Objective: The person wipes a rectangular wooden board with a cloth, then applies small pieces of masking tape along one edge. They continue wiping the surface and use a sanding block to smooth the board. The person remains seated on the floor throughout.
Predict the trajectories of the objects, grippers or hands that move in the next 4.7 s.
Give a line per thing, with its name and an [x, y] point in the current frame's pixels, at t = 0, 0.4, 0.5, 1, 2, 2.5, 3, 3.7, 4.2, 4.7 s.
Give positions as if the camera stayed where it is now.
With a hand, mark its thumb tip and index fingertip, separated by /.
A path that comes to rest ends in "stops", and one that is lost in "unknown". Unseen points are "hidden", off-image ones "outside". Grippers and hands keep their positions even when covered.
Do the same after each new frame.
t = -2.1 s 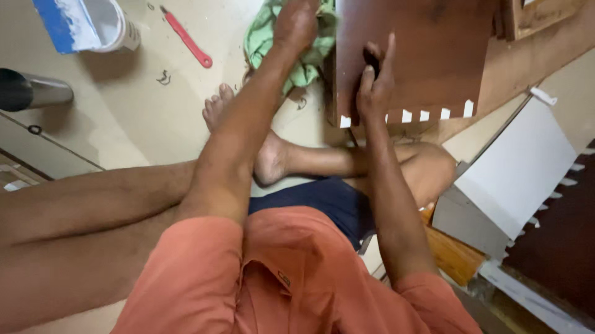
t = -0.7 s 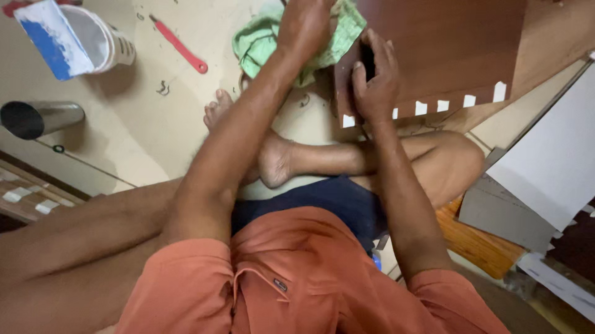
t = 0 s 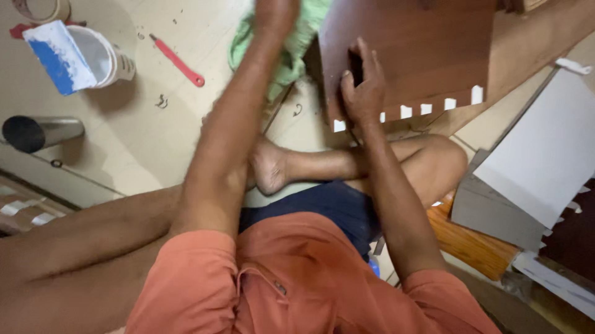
green cloth: [259, 46] [244, 38] [252, 40] [282, 48] [280, 50] [250, 45] [272, 45] [308, 46] [305, 48] [262, 24]
right hand: [348, 74]/[360, 40] [343, 71]/[352, 35] [344, 70]/[353, 34] [354, 72]/[365, 35] [354, 80]/[370, 42] [354, 79]/[366, 42] [355, 78]/[364, 43] [351, 79]/[364, 45] [350, 85]/[375, 43] [347, 90]/[373, 49]

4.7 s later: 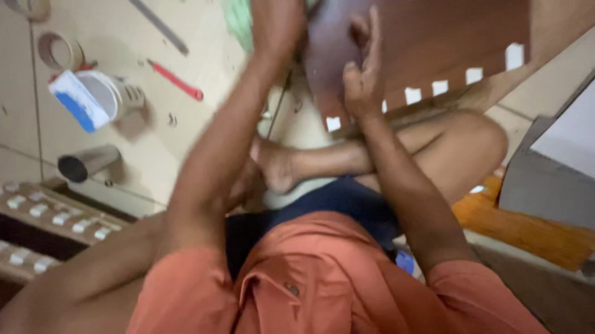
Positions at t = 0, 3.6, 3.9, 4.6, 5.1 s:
green cloth: [244, 20] hidden hidden outside outside
left hand: [304, 11]/[301, 12] [208, 64]/[200, 55] [219, 71]/[211, 61] [206, 75]/[208, 71] [200, 68]/[198, 67]
right hand: [346, 74]/[370, 19] [337, 51]/[341, 11] [318, 26]/outside outside [357, 16]/outside

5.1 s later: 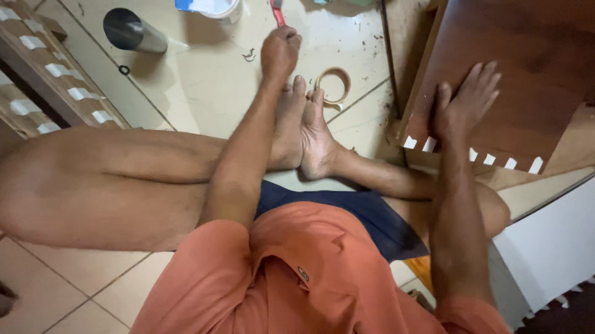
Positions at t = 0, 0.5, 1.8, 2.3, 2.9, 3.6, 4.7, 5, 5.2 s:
left hand: [299, 34]/[296, 33] [302, 46]/[300, 41] [464, 86]/[473, 32] [495, 72]/[501, 18] [515, 54]/[523, 3] [474, 35]/outside unknown
right hand: [446, 82]/[483, 64] [494, 82]/[540, 75] [475, 99]/[517, 83] [478, 96]/[518, 82] [475, 97]/[518, 81] [483, 99]/[519, 83] [497, 77]/[534, 60] [485, 85]/[521, 70] [488, 77]/[527, 59]

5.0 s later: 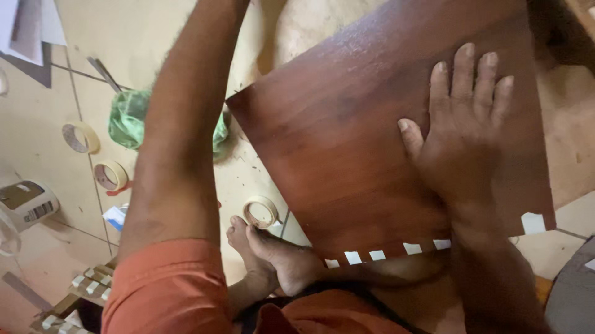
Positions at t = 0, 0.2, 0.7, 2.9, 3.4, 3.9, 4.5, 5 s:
dark flat sanding tool: hidden outside [137, 71] [214, 224] [244, 211] [224, 208] [288, 261] [243, 254]
left hand: [277, 28]/[272, 12] outside [178, 116]/[172, 97] [228, 235]/[223, 221] [237, 226]/[225, 211] [214, 214]/[200, 213] [299, 257]/[289, 265] [282, 255]/[250, 245]
right hand: [403, 121]/[443, 71] [402, 109]/[441, 52] [343, 135]/[364, 72] [320, 152]/[320, 117] [318, 179]/[306, 141] [315, 160]/[301, 121] [305, 180]/[315, 143] [308, 173]/[317, 137]

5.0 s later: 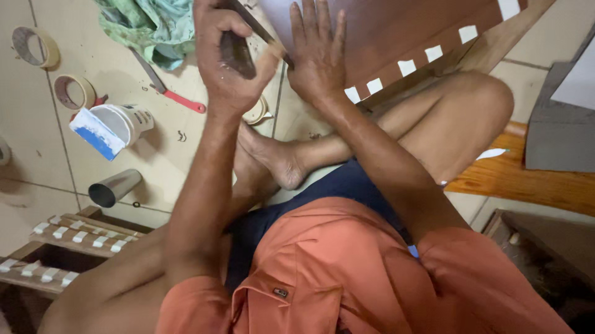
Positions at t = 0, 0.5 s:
left hand: [280, 53]/[246, 24] [245, 16]/[240, 17]
right hand: [291, 59]/[296, 3] [285, 78]/[295, 15]

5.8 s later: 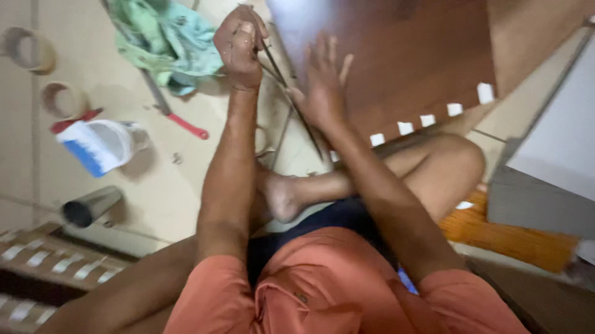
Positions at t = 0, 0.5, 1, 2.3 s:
left hand: [253, 30]/[255, 34] [283, 14]/[283, 21] unknown
right hand: [296, 86]/[317, 37] [283, 86]/[301, 29] [283, 88]/[300, 31] [285, 98]/[297, 39]

